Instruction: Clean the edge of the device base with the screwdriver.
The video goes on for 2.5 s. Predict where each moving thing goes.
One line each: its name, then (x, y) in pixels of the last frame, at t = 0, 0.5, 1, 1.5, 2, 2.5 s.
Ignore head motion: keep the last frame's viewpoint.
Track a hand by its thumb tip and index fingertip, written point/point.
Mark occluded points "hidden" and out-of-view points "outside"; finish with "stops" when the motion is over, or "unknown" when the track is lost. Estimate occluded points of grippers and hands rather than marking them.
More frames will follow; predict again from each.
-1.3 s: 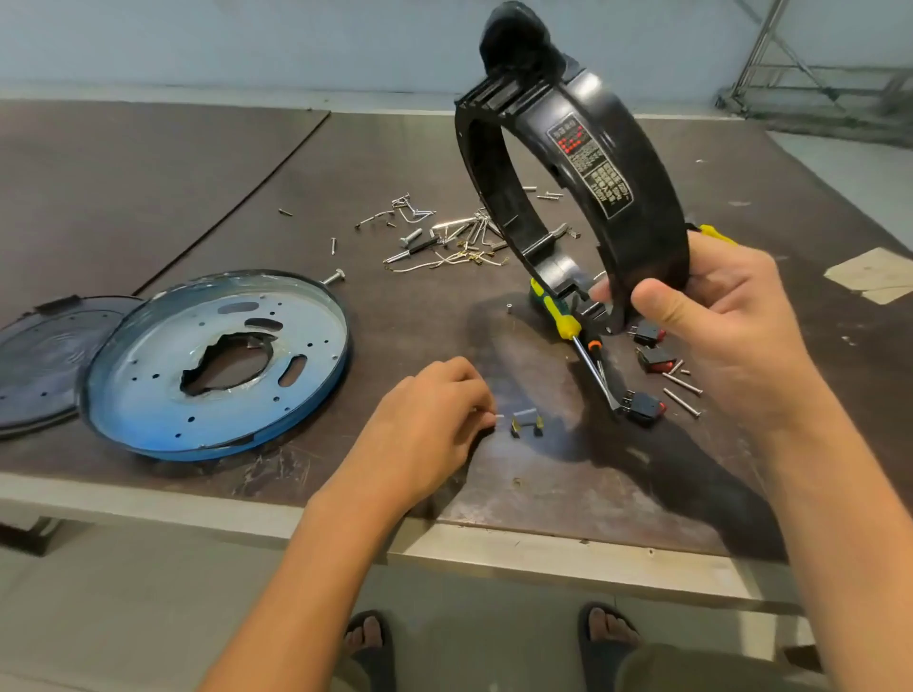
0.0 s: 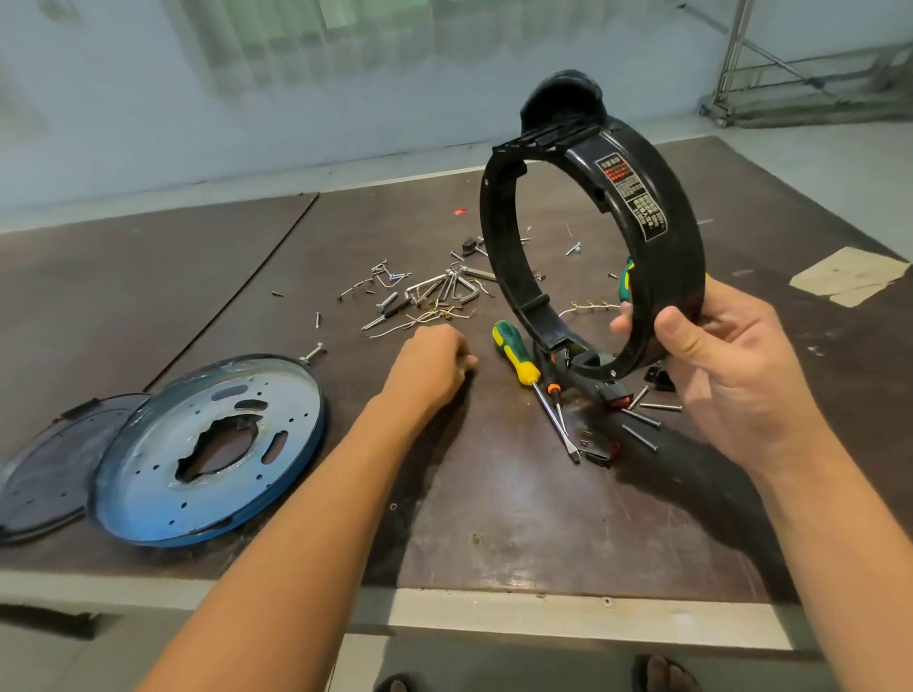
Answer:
black plastic ring housing: (592, 250) (520, 284) (417, 392) (443, 408) stops
left hand: (471, 355)/(464, 360) (418, 490)/(417, 490) (296, 467)/(300, 455) (342, 427)/(345, 416) (606, 427)/(616, 421) (616, 398)/(629, 376)
right hand: (673, 294)/(634, 278) (577, 366)/(558, 348) (451, 472)/(466, 472) (462, 487)/(475, 485) (671, 408)/(653, 405) (733, 425)/(715, 420)

